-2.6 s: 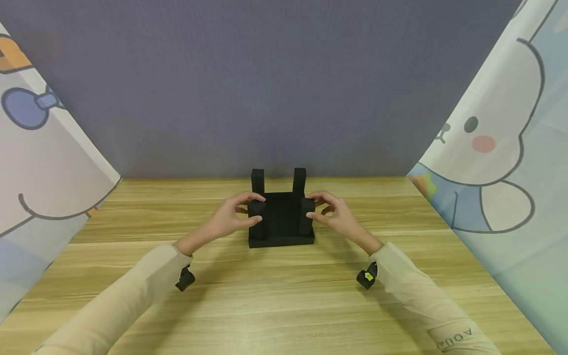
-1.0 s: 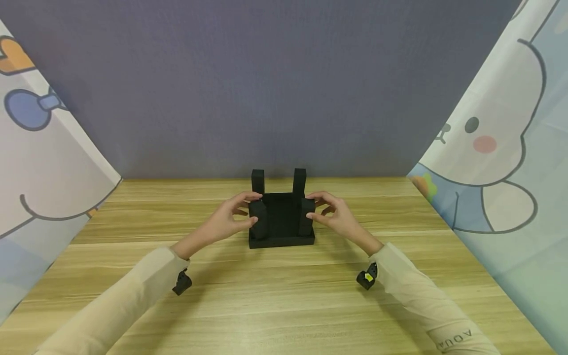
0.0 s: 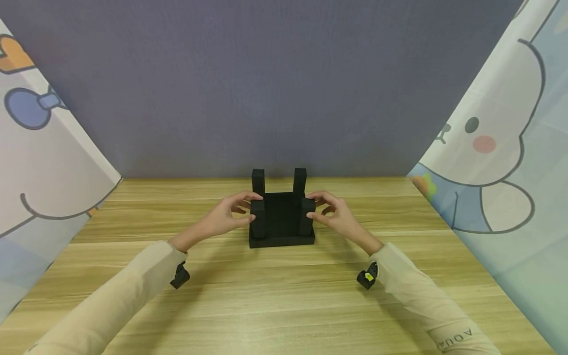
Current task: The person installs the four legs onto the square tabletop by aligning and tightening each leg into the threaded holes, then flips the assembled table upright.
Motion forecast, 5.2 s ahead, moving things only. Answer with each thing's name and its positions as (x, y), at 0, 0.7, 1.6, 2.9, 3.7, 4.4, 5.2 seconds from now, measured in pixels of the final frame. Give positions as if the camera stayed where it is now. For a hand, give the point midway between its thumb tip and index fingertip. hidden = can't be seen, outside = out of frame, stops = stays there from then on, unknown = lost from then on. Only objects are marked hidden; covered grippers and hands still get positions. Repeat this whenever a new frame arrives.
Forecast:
black square table leg: (258, 218) (259, 217) (258, 217) (258, 217) (258, 217) (259, 215) (259, 206)
right hand: (308, 208) (308, 208) (308, 208) (310, 215) (309, 221) (310, 219) (315, 207)

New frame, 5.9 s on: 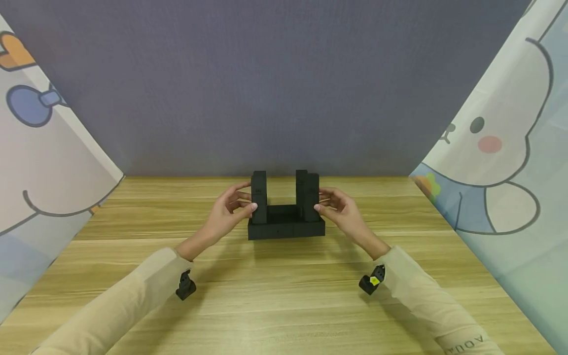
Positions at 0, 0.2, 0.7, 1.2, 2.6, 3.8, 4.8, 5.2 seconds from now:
black square table leg: (259, 199) (259, 196) (258, 189) (258, 185) (259, 172) (259, 166) stops
black square tabletop with legs: (285, 221) (285, 221) (285, 219) (285, 215) (284, 209) (284, 203) stops
left hand: (250, 196) (249, 193) (248, 187) (249, 181) (249, 176) (251, 177) (251, 184) (250, 184)
right hand: (317, 200) (317, 198) (317, 192) (317, 187) (314, 183) (314, 184) (311, 181) (310, 181)

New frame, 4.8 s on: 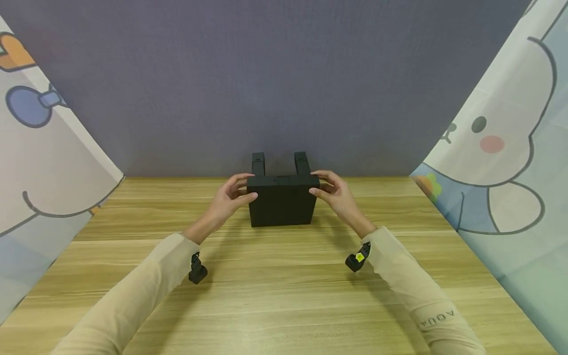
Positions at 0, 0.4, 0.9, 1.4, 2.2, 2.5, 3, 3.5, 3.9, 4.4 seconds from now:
left hand: (251, 185) (250, 185) (248, 185) (248, 186) (248, 187) (248, 187) (245, 182) (243, 176) stops

